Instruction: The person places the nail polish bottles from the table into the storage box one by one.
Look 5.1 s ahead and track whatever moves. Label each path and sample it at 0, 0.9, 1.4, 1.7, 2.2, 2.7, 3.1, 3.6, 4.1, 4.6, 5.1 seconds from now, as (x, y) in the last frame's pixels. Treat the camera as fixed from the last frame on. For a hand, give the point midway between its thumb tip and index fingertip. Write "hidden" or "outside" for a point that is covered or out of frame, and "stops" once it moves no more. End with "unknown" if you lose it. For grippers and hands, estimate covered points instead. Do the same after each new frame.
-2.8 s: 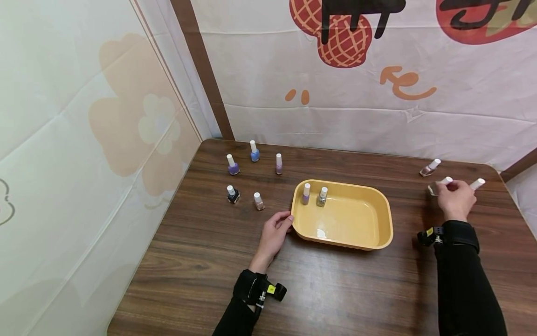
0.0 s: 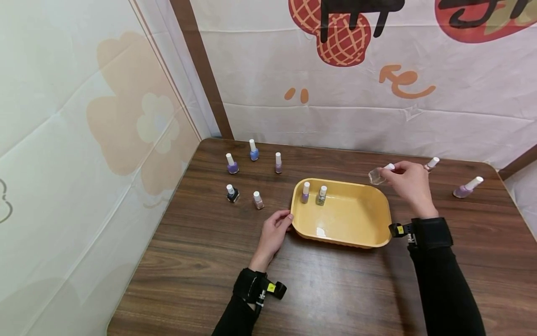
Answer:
clear glitter nail polish bottle with white cap: (380, 174) (359, 181) (350, 186) (347, 189) (345, 192) (342, 195) (340, 197) stops
right hand: (372, 171) (351, 180) (342, 185) (338, 189) (335, 193) stops

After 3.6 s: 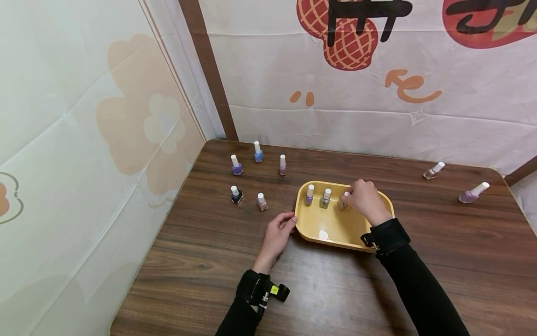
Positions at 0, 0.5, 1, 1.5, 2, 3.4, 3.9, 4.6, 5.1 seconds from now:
right hand: (338, 199) (338, 199) (338, 199) (340, 197) (363, 178) (429, 168) (423, 170) stops

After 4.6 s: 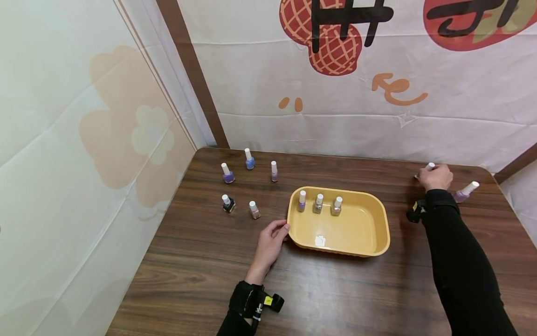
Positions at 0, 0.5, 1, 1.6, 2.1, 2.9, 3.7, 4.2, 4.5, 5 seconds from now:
pink glitter nail polish bottle with white cap: (424, 172) (424, 171) (424, 172) (420, 162) (411, 157) (389, 161) (369, 182) (363, 193) (360, 200) (356, 204)
right hand: (414, 171) (414, 171) (415, 169) (411, 159) (402, 154) (381, 158) (360, 179) (354, 192) (349, 198) (347, 202)

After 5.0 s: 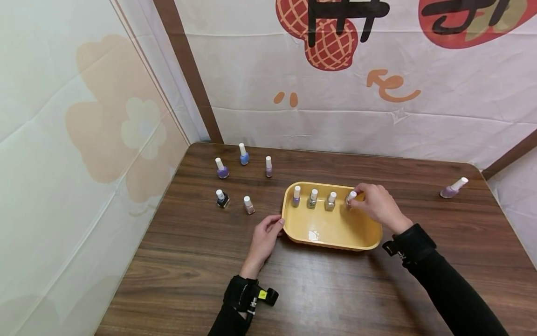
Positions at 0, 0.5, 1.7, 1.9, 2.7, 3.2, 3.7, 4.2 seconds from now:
right hand: (341, 198) (339, 201) (339, 200) (340, 200) (341, 201) (341, 201) (346, 194) (387, 175)

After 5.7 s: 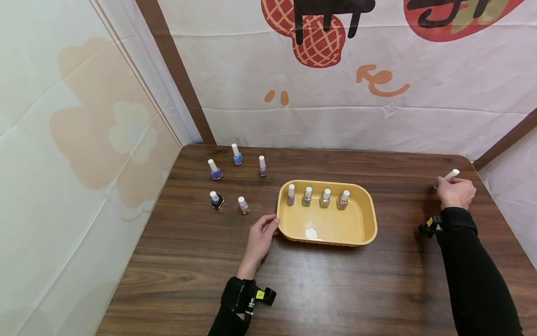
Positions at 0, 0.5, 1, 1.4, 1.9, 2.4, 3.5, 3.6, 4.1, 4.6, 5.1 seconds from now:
mauve nail polish bottle with white cap: (446, 179) (445, 179) (445, 179) (444, 178) (437, 171) (423, 164) (388, 163) (386, 164) (377, 173) (367, 185) (361, 196)
right hand: (430, 178) (431, 180) (431, 181) (432, 180) (426, 172) (411, 164) (377, 164) (374, 165) (365, 175) (356, 187) (351, 196)

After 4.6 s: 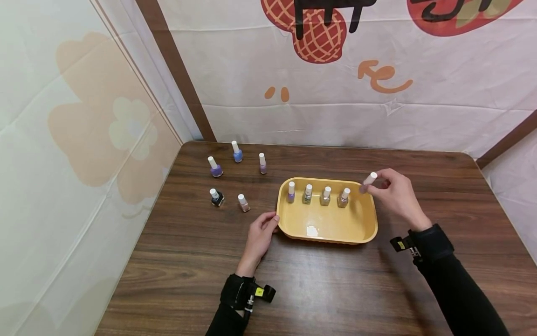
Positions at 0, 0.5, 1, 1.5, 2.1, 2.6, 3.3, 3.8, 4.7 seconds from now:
mauve nail polish bottle with white cap: (368, 183) (362, 194) (359, 197) stops
left hand: (267, 213) (267, 214) (267, 214) (267, 213) (267, 213) (268, 214) (267, 214) (266, 215) (230, 201)
right hand: (357, 185) (352, 194) (351, 197) (350, 198) (350, 198) (352, 195) (362, 188) (352, 197) (352, 201)

